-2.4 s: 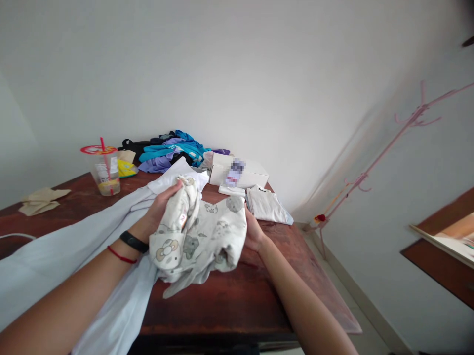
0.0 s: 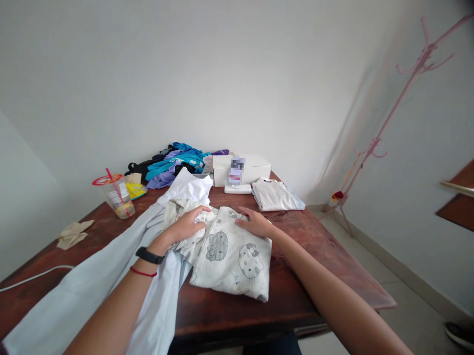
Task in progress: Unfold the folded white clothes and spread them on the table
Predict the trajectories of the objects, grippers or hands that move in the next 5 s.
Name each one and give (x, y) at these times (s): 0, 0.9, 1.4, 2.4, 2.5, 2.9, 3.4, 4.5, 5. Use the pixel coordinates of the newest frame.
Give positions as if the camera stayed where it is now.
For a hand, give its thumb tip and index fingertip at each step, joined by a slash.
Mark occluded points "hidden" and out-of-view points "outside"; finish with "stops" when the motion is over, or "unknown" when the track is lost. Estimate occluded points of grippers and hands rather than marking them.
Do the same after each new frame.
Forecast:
white cartoon-print shirt: (226, 252) (226, 255) (237, 266) (238, 266) (239, 266) (236, 271) stops
left hand: (202, 224)/(212, 212) (202, 225)/(212, 215) (203, 225)/(213, 215) (203, 226)/(212, 216) (203, 226)/(213, 217) (202, 206)/(211, 212) (209, 216)/(213, 218) (220, 250)/(214, 251) (221, 250)/(221, 249)
right hand: (236, 221)/(237, 208) (258, 218)/(257, 226) (233, 232)/(232, 233) (232, 239)/(231, 240) (229, 241)/(226, 235) (242, 267)/(224, 259) (228, 251)/(228, 245) (239, 229)/(239, 209) (237, 230)/(234, 215)

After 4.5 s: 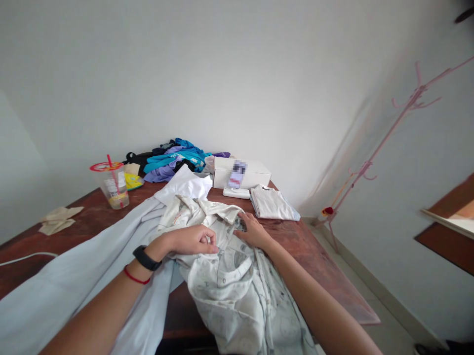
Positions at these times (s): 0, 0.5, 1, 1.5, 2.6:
left hand: (219, 250)/(211, 252) (218, 252)/(218, 250) (219, 255)/(197, 260) (204, 217)/(202, 227) (195, 216)/(180, 197)
right hand: (235, 232)/(237, 212) (233, 232)/(232, 218) (232, 229)/(226, 215) (253, 201)/(252, 204) (232, 234)/(230, 230)

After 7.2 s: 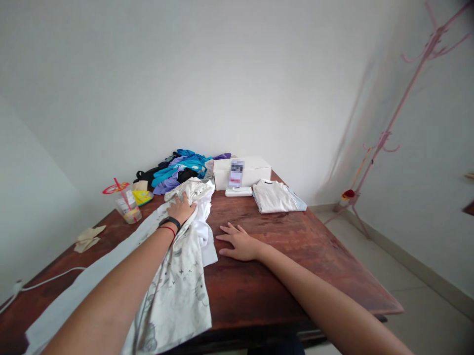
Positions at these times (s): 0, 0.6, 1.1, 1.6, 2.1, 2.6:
white cartoon-print shirt: (178, 271) (156, 258) stops
left hand: (195, 201)/(183, 192) (238, 223)/(243, 223) (236, 225)/(243, 233) (235, 225)/(241, 231) (238, 230)/(240, 222) (237, 231)/(240, 222)
right hand: (220, 255)/(216, 239) (222, 253)/(216, 237) (223, 253)/(215, 240) (224, 251)/(218, 242) (265, 209)/(268, 195) (276, 197)/(276, 193)

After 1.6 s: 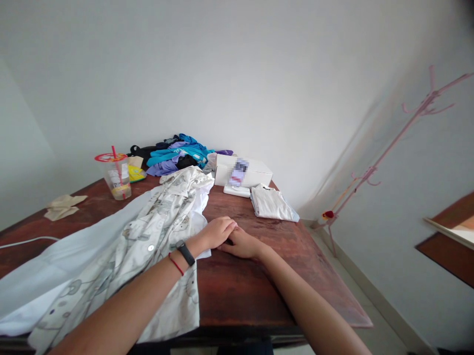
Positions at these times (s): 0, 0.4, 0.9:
left hand: (236, 223)/(239, 230) (236, 229)/(239, 221) (236, 229)/(239, 221)
right hand: (219, 247)/(214, 237) (263, 212)/(268, 200) (276, 203)/(276, 200)

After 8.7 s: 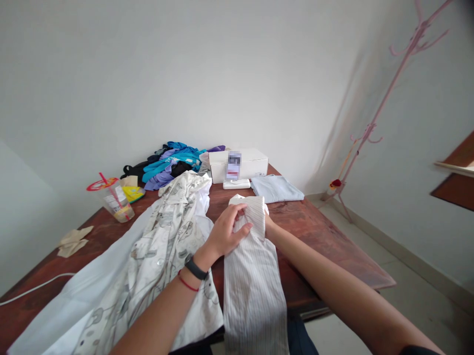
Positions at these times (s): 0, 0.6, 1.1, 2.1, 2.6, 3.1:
white pinstriped shirt: (252, 271) (253, 271) (242, 257) (235, 269) (189, 262) (195, 275)
left hand: (251, 224)/(250, 208) (242, 222)/(243, 209) (212, 197)/(214, 199) (211, 206)/(218, 201) (78, 182)/(79, 173) (192, 249)/(199, 222)
right hand: (241, 208)/(241, 214) (237, 213)/(236, 214) (233, 209)/(236, 215) (229, 224)/(229, 214) (233, 236)/(227, 217) (229, 239)/(226, 222)

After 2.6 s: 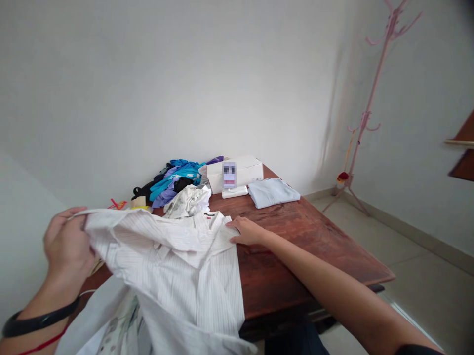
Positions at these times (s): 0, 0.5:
white pinstriped shirt: (189, 271) (194, 283)
left hand: (92, 212)/(93, 204) (189, 258)/(194, 233)

